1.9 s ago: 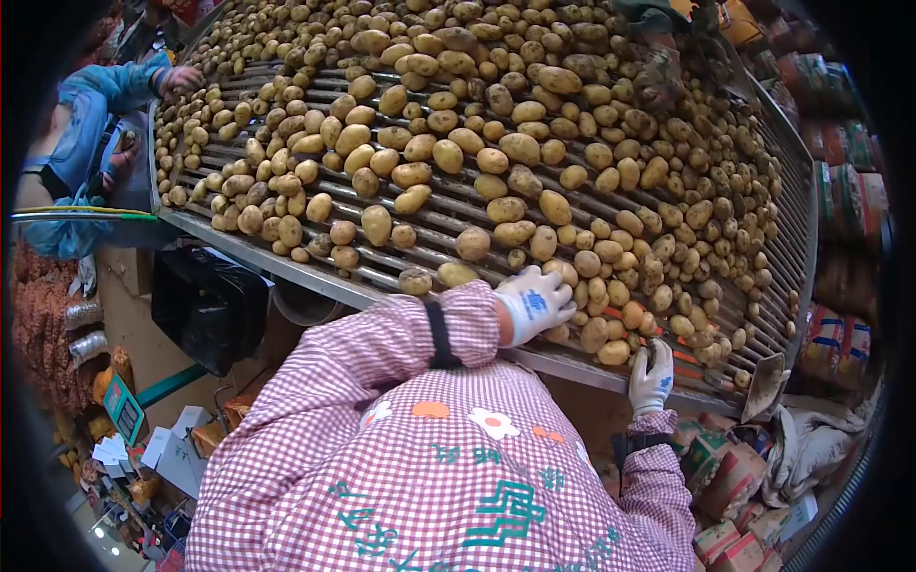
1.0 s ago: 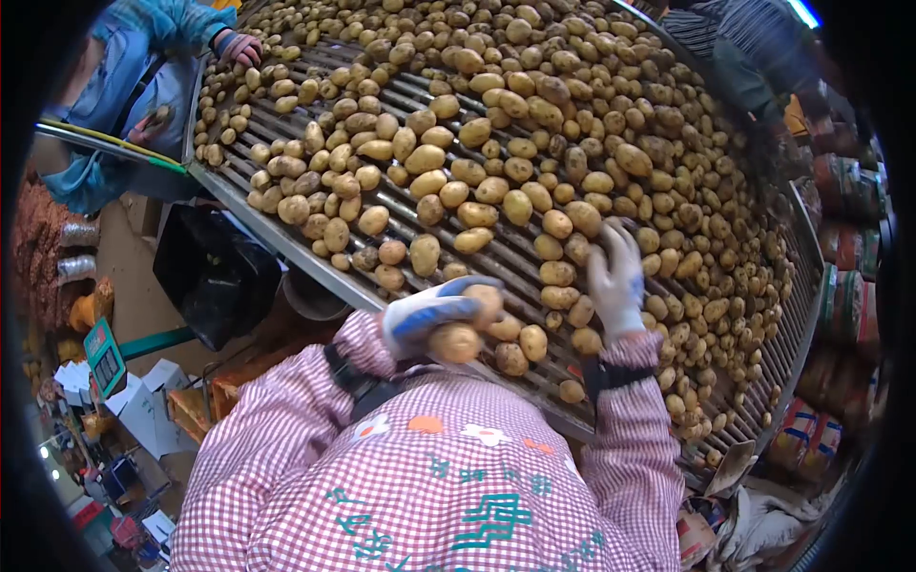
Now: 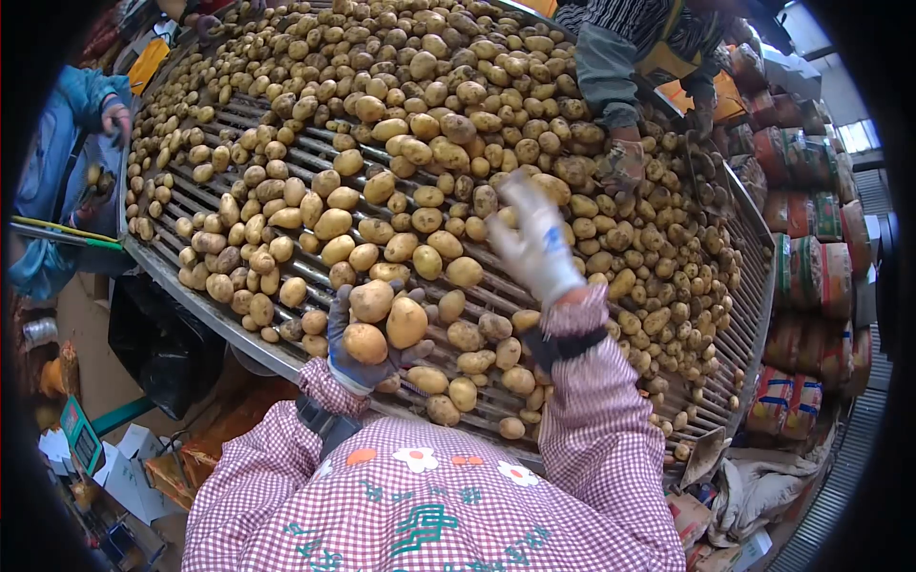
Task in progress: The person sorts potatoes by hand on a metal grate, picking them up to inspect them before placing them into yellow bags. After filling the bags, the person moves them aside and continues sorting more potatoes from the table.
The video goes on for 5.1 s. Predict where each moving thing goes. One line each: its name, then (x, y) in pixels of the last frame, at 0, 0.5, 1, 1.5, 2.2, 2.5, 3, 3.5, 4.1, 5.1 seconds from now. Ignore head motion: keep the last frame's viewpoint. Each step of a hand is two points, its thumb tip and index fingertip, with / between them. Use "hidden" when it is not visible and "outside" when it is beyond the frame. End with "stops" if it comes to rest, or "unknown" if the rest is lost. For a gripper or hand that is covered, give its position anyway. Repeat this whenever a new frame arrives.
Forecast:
round orange-tinted potato: (365, 343) (364, 359) (305, 406) (283, 423) (324, 455) (363, 485) (300, 535) hidden hidden hidden
round tan potato: (372, 300) (373, 317) (313, 364) (282, 385) (314, 422) (349, 457) (275, 518) hidden hidden hidden
smooth golden potato: (406, 322) (403, 346) (342, 394) (310, 406) (348, 435) (383, 467) (296, 516) hidden hidden hidden
large oval potato: (550, 189) (505, 238) (355, 362) (312, 375) (341, 412) hidden hidden hidden hidden hidden
spotted yellow potato: hidden hidden hidden hidden (346, 377) (357, 442) (260, 518) hidden hidden hidden
left hand: (340, 287)/(401, 279) (342, 300)/(406, 293) (297, 350)/(325, 328) (266, 382)/(289, 365) (310, 419)/(316, 389) (324, 449)/(355, 431) (261, 518)/(262, 499) (231, 515)/(238, 502) (406, 448)/(405, 420) (549, 415)/(567, 391)
right hand: (496, 223)/(505, 186) (533, 228)/(493, 226) (396, 255)/(394, 230) (319, 246)/(314, 216) (355, 360)/(331, 325) (357, 445)/(331, 409) (254, 529)/(224, 516) (269, 504)/(253, 490) (602, 418)/(611, 403) (655, 366)/(666, 352)

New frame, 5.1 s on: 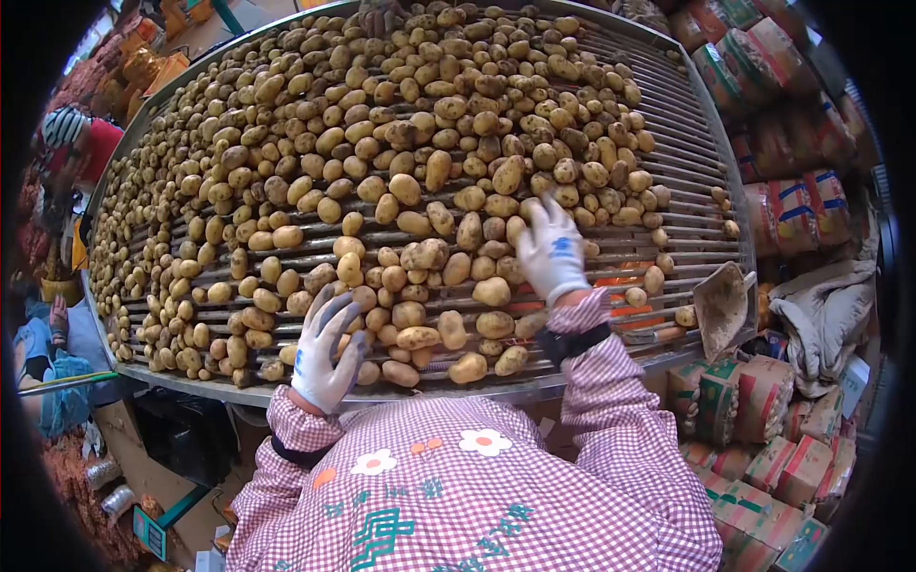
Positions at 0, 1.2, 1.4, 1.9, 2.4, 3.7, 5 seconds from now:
small tan potato: hidden (381, 327) (370, 337) (329, 352) (335, 340) (316, 346) (302, 372)
blemished oblong potato: hidden hidden hidden hidden hidden (293, 318) (283, 350)
round pale potato: hidden hidden hidden hidden hidden (326, 314) (304, 335)
left hand: (357, 339)/(358, 305) (373, 295)/(395, 277) (360, 308)/(384, 286) (315, 330)/(328, 302) (322, 317)/(341, 289) (268, 310)/(301, 282) (264, 335)/(284, 307)
right hand: (526, 228)/(535, 205) (463, 199)/(485, 164) (372, 254)/(382, 214) (441, 88)/(440, 91) (446, 127)/(431, 113) (317, 147)/(308, 131) (344, 166)/(344, 154)

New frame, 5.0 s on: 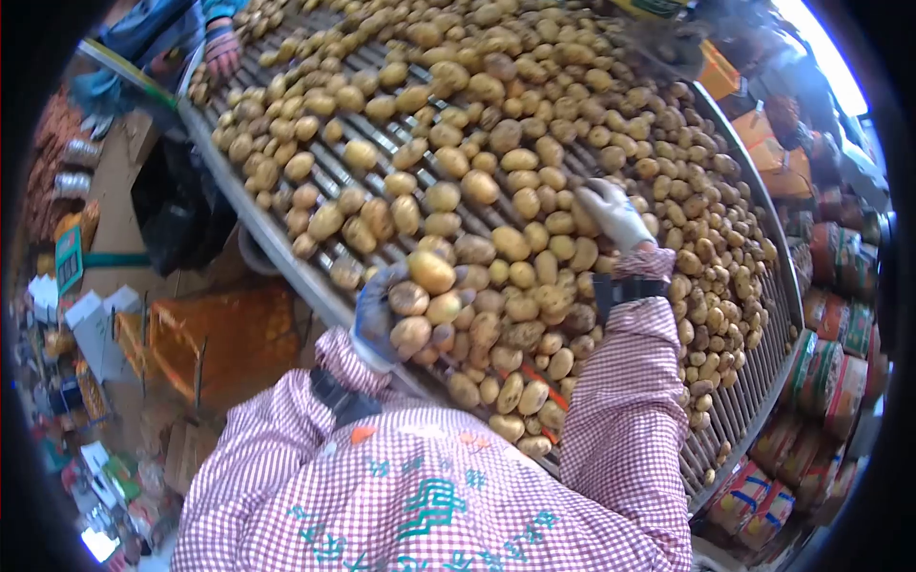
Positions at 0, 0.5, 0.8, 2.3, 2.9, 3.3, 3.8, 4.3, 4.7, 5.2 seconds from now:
small tan potato: (409, 336) (387, 366) (286, 397) hidden hidden hidden hidden hidden hidden hidden
blemished oblong potato: (408, 299) (383, 330) (274, 369) hidden hidden hidden hidden hidden hidden hidden
round pale potato: (444, 307) (420, 342) (298, 373) hidden hidden hidden hidden hidden hidden hidden
oval yellow potato: (431, 272) (408, 300) (282, 341) hidden hidden hidden hidden hidden hidden hidden
greenish yellow potato: hidden (437, 298) (313, 338) hidden hidden hidden hidden hidden hidden hidden
left hand: (402, 265)/(447, 263) (370, 286)/(424, 280) (267, 334)/(297, 330) (472, 282)/(489, 239) (442, 69)/(450, 44) (533, 88)/(544, 72) (388, 42)/(395, 7) (421, 26)/(432, 7) (484, 33)/(493, 13) (447, 39)/(454, 16)
right hand: (583, 194)/(585, 181) (446, 296)/(451, 241) (400, 314)/(400, 268) (586, 365)/(612, 351) (587, 367)/(612, 350) (590, 375)/(615, 362) stops

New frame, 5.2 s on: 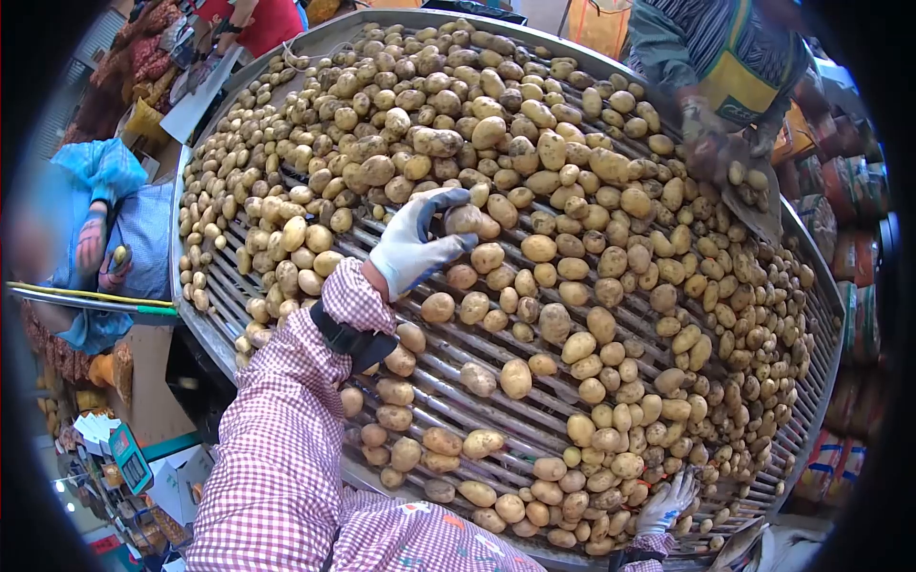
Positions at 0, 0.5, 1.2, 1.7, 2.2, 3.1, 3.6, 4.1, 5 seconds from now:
round brown potato: (464, 222) (443, 215) (420, 378) (406, 496) (450, 549) (533, 538) (539, 557) outside (499, 560)
long scarred potato: (437, 142) (437, 142) (449, 186) (420, 471) (469, 534) (553, 519) (549, 540) (535, 559) (493, 546)
smooth yellow potato: hidden hidden hidden hidden hidden (636, 463) (567, 531) (545, 560) (526, 540)
long golden potato: hidden hidden hidden hidden hidden hidden hidden (566, 542) (529, 522)
left hand: (466, 241)/(460, 192) (432, 191)/(449, 193) (447, 204)/(442, 173) (378, 463)/(432, 422) (426, 511)/(480, 505) (517, 496)/(573, 486) (512, 507)/(580, 508) (537, 525)/(581, 518) (476, 519)/(523, 516)
right hand: (666, 486)/(682, 472) (667, 486)/(682, 471) (667, 487)/(682, 472) (664, 480)/(682, 465) (593, 474)/(626, 446) (636, 480)/(655, 436) (673, 428)/(675, 405) (658, 476)/(666, 450) (561, 547)/(573, 521)

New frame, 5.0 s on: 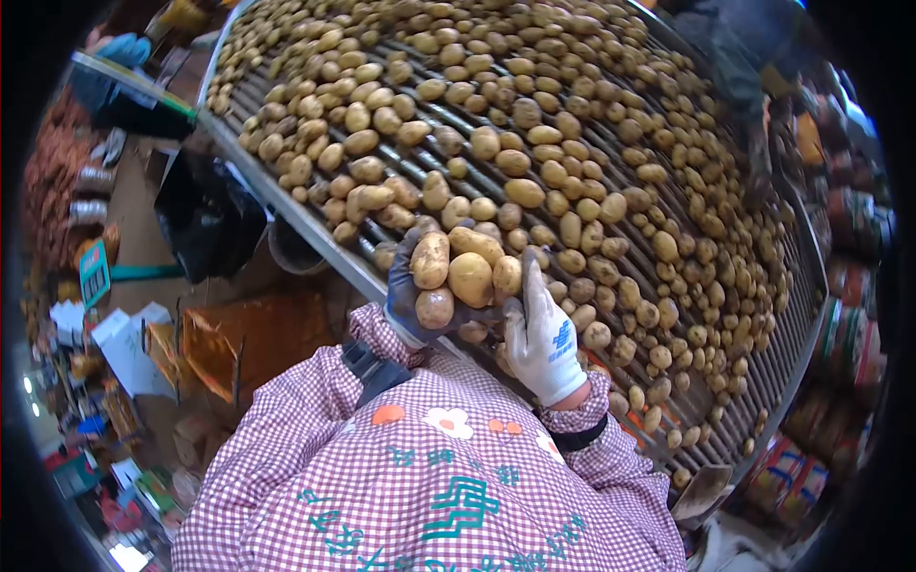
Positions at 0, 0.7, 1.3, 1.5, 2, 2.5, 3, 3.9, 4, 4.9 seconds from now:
round brown potato: (434, 307) (202, 376) hidden hidden hidden hidden hidden hidden hidden hidden
long scarred potato: (431, 260) (185, 357) hidden hidden hidden hidden hidden hidden hidden hidden
smooth yellow potato: (471, 279) (197, 349) hidden hidden hidden hidden hidden hidden hidden hidden
long golden potato: (477, 246) (188, 329) hidden hidden hidden hidden hidden hidden hidden hidden
small golden potato: (507, 276) (204, 333) hidden hidden hidden hidden hidden hidden hidden hidden
oval brownish potato: hidden hidden hidden hidden hidden hidden hidden (666, 306) (658, 305) (552, 337)
left hand: (419, 226)/(471, 229) (192, 366)/(188, 346) (206, 334)/(203, 330) (288, 276)/(275, 249) (462, 294)/(492, 251) (371, 126)/(382, 99) (363, 75)/(372, 44) (477, 279)/(501, 259) (512, 297)/(530, 279) (571, 307)/(589, 305)
right hand: (511, 306)/(527, 258) (354, 321)/(341, 284) (345, 323)/(339, 284) (420, 328)/(427, 289) (523, 342)/(576, 323) (492, 273)/(545, 255) (374, 210)/(407, 178) (664, 306)/(676, 308) (653, 314)/(669, 306) (738, 358)/(752, 361)

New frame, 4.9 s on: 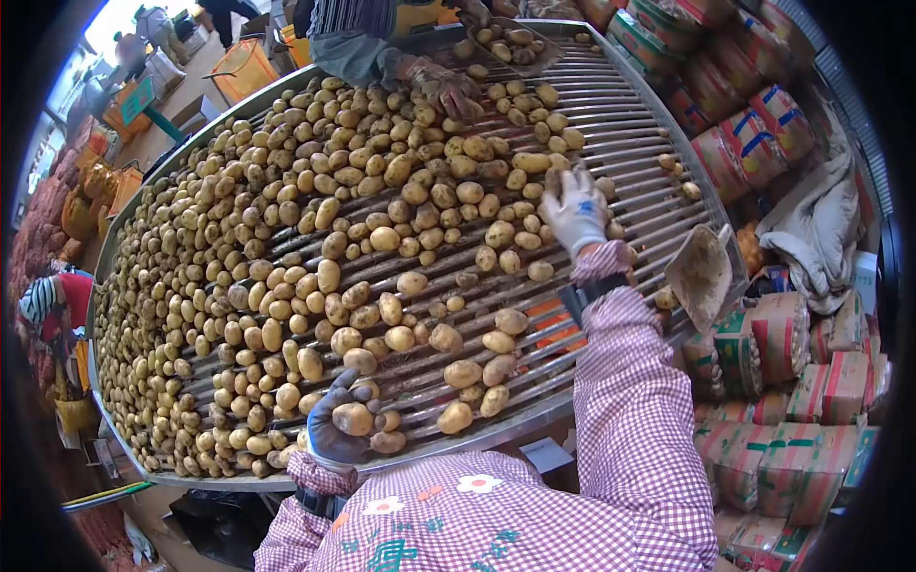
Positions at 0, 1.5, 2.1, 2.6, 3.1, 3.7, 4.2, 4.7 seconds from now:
oval brownish potato: (352, 419) (394, 349) (356, 402) (351, 409) (321, 400) (321, 394) (320, 404) (306, 419)
pinkish oblong potato: hidden (401, 318) (358, 371) (357, 379) (314, 373) (304, 372) (306, 380) (294, 397)
rough oblong potato: hidden hidden hidden hidden (376, 250) (332, 365) (335, 379) (320, 397)
dark blemished potato: hidden hidden hidden hidden hidden (339, 242) (339, 290) (310, 347)
left hand: (336, 392)/(353, 370) (373, 311)/(409, 294) (330, 368)/(366, 344) (329, 374)/(369, 354) (287, 367)/(318, 350) (279, 364)/(310, 342) (283, 367)/(318, 347) (269, 384)/(297, 353)
right hand: (548, 193)/(568, 171) (440, 209)/(451, 181) (418, 184)/(437, 151) (354, 335)/(330, 313) (377, 258)/(378, 230) (343, 253)/(338, 223) (351, 277)/(330, 284) (309, 332)/(307, 339)

